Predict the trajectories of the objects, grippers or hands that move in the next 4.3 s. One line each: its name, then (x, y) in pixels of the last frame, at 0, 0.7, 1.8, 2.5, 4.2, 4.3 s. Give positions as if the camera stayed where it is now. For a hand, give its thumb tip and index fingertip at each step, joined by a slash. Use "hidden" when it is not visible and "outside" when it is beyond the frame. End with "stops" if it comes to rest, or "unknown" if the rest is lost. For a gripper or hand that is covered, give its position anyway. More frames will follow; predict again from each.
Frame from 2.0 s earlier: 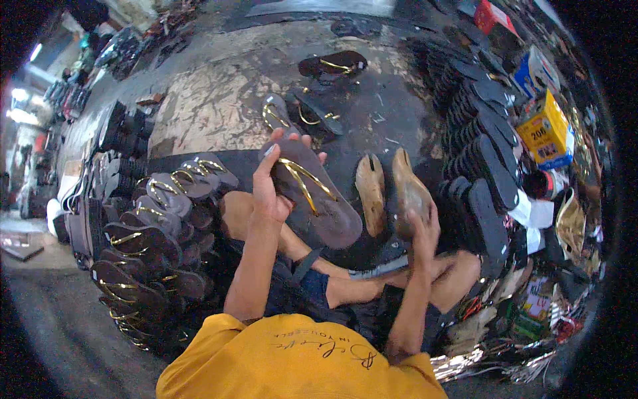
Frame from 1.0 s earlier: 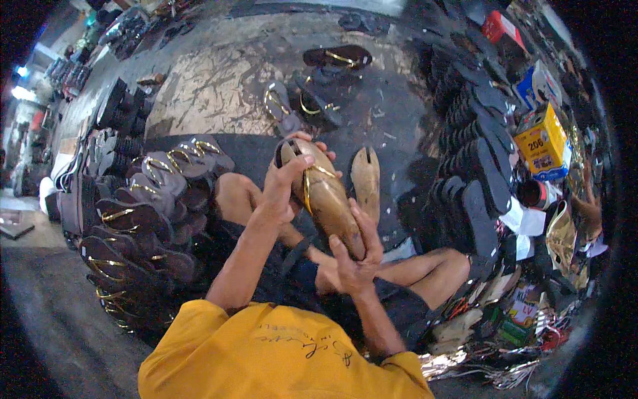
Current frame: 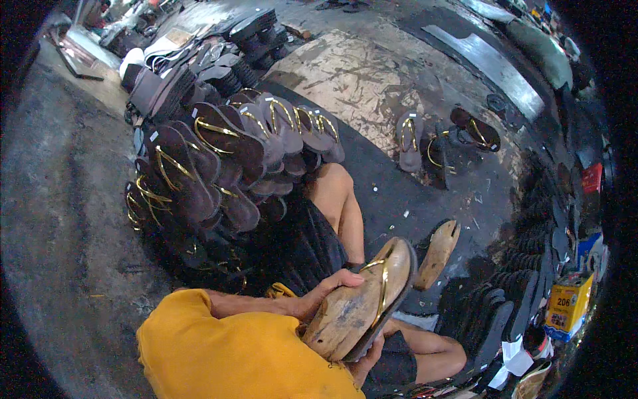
brown flip-flop with gold straps: (377, 299) (438, 290) (430, 272) (438, 233) (265, 156) (265, 156)
brown flip-flop with gold straps: (439, 158) (439, 158) (439, 158) (439, 158) (404, 252) (402, 264)
wooden shoe last: (359, 299) (428, 298) (434, 284) (458, 281) stops
left hand: (363, 276)/(382, 299) (419, 292)/(417, 270) (404, 258)/(420, 264) (405, 219)/(436, 246) (409, 260)/(435, 237) (410, 265)/(438, 254)
right hand: (384, 323)/(374, 308) (369, 324)/(436, 307) (383, 315)/(449, 293) (444, 282)/(470, 269) (405, 286)/(417, 271) (405, 287)/(420, 270)

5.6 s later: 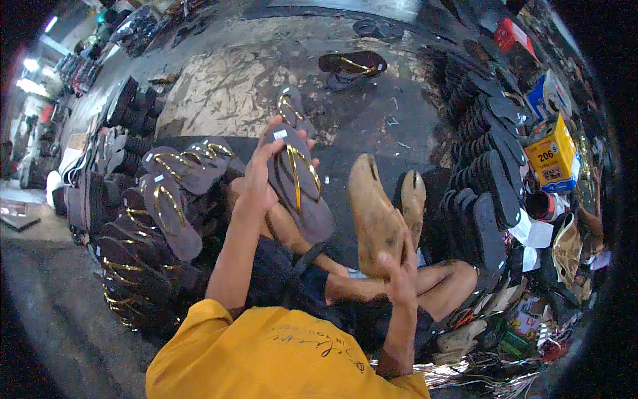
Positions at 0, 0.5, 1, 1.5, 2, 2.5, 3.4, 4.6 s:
brown flip-flop with gold straps: (298, 185) (314, 192) (325, 221) (330, 269) (362, 230) (363, 255) (309, 170) (144, 214)
brown flip-flop with gold straps: (294, 110) (294, 110) (294, 110) (294, 110) (294, 110) (294, 110) (294, 110) (324, 108)
wooden shoe last: (377, 216) (333, 240) (324, 226) (308, 280) (359, 240) (388, 267) (373, 218) (393, 199)
left hand: (283, 146)/(282, 119) (316, 165)/(313, 134) (317, 234)/(330, 233) (263, 288)/(319, 275) (373, 264)/(346, 223) (335, 275)/(328, 287) (292, 196)/(280, 176) (174, 257)/(183, 245)
right hand: (379, 253)/(395, 217) (337, 282)/(357, 244) (330, 275)/(341, 242) (348, 314)/(341, 327) (356, 278)/(372, 255) (400, 321)/(375, 263) (353, 249)/(392, 216) (338, 126)/(347, 122)

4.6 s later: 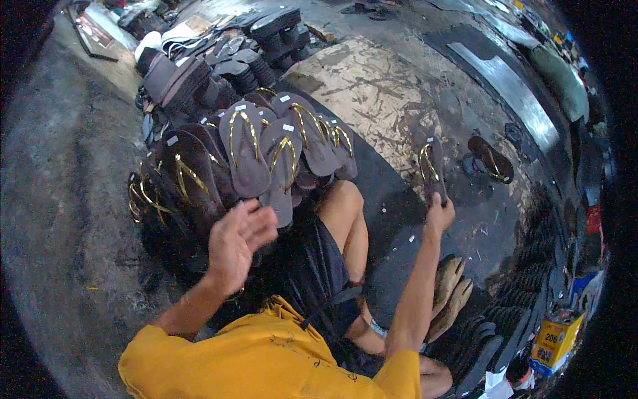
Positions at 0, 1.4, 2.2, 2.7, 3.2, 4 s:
brown flip-flop with gold straps: (433, 170) (409, 320) (404, 222) (409, 266) (375, 316) (430, 306)
wooden shoe last: (446, 284) (446, 284) (403, 297) (403, 280) (348, 314) (419, 309)
left hand: (247, 214)/(259, 206) (389, 309)/(416, 307) (420, 193)/(432, 174) (406, 236)/(409, 218) (336, 308)/(347, 307) (415, 331)/(413, 296)
right hand: (433, 193)/(440, 193) (396, 320)/(416, 308) (384, 335)/(417, 311) (372, 312)/(411, 295) (365, 340)/(341, 344) (350, 339)/(407, 320)

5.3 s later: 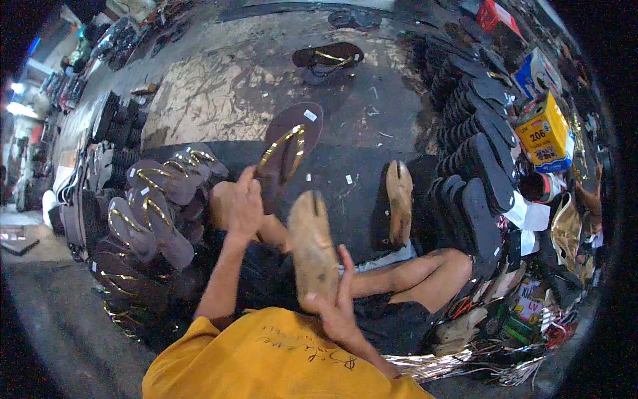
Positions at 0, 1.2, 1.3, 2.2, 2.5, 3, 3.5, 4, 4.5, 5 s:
brown flip-flop with gold straps: (286, 155) (239, 192) (128, 205) (119, 246) stops
brown flip-flop with gold straps: (328, 56) (328, 56) (328, 56) (340, 54) (339, 126) (331, 152) (305, 143) (275, 133) stops
brown flip-flop with gold straps: (321, 74) (321, 74) (321, 74) (336, 66) (352, 175) (360, 202) (389, 198) (340, 259) (334, 268) (321, 253)
wooden shoe last: (313, 251) (360, 183) stops
left hand: (262, 180)/(258, 170) (216, 252)/(208, 230) (150, 243)/(143, 231) (328, 62)/(317, 57) (344, 210)/(337, 196) (318, 158)/(313, 130) (307, 152)/(295, 129) (326, 267)/(349, 253) (322, 278)/(340, 264) (325, 280)/(342, 279)
right hand: (310, 288)/(339, 243) (344, 214)/(341, 187) (356, 200)/(356, 172) (403, 198)/(406, 191) (355, 181)/(368, 168) (359, 225)/(350, 197) (385, 237)/(399, 206) (370, 263)/(374, 238) (344, 283)/(361, 254) (339, 294)/(354, 250)

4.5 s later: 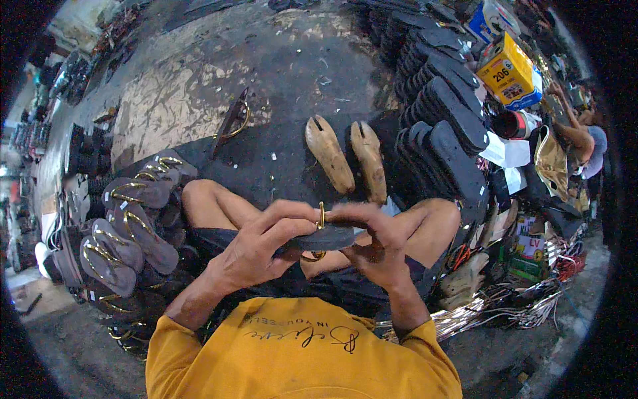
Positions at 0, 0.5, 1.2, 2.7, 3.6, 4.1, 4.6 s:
brown flip-flop with gold straps: (314, 237) (300, 223) (240, 173) (294, 242) (322, 187) (323, 196) (312, 161)
wooden shoe last: (329, 153) (329, 153) (325, 151) (281, 260) (348, 196) (353, 201) (316, 172)
left hand: (301, 248)/(313, 228) (305, 250)/(319, 243) (236, 142)/(236, 128) (252, 258)/(290, 253) (305, 213)/(302, 215) (307, 219)/(298, 233) (288, 193)/(297, 188)
right hand: (324, 248)/(334, 214) (322, 260)/(325, 212) (323, 180)/(341, 153) (326, 267)/(315, 285) (334, 266)/(330, 211) (360, 258)/(340, 214) (300, 225)/(345, 166)

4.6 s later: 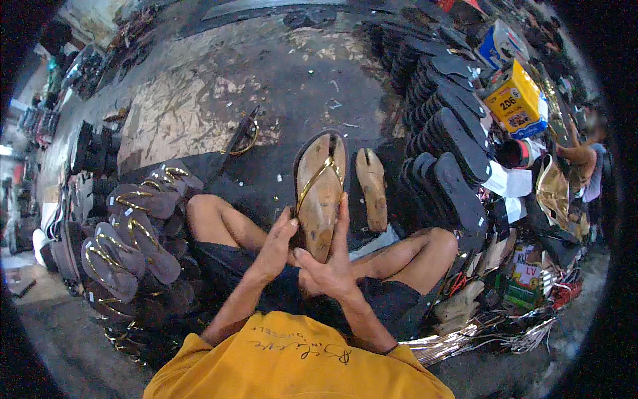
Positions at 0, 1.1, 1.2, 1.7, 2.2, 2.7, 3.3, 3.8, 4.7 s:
brown flip-flop with gold straps: (240, 135) (240, 135) (240, 135) (263, 122) (330, 222) (340, 240) (290, 198) (246, 172) (287, 233)
brown flip-flop with gold straps: (318, 190) (273, 237) (262, 237) (96, 282) stops
wooden shoe last: (371, 189) (371, 189) (371, 189) (371, 189) (371, 189) (371, 189) (375, 180) (322, 233) (275, 244)
wooden shoe last: (320, 198) (341, 175) stops
left hand: (292, 217)/(300, 212) (255, 267)/(250, 245) (244, 267)/(237, 245) (100, 310)/(89, 311) (304, 237)/(315, 222) (334, 254)/(327, 230) (272, 158)/(289, 136) (213, 152)/(207, 134) (252, 233)/(281, 232)
right hand: (301, 250)/(350, 196) (310, 217)/(305, 205) (298, 212)/(293, 198) (276, 114)/(269, 104) (369, 235)/(382, 191) (353, 255)/(363, 226) (371, 208)/(389, 181) (342, 259)/(349, 236) (331, 253)/(318, 242)

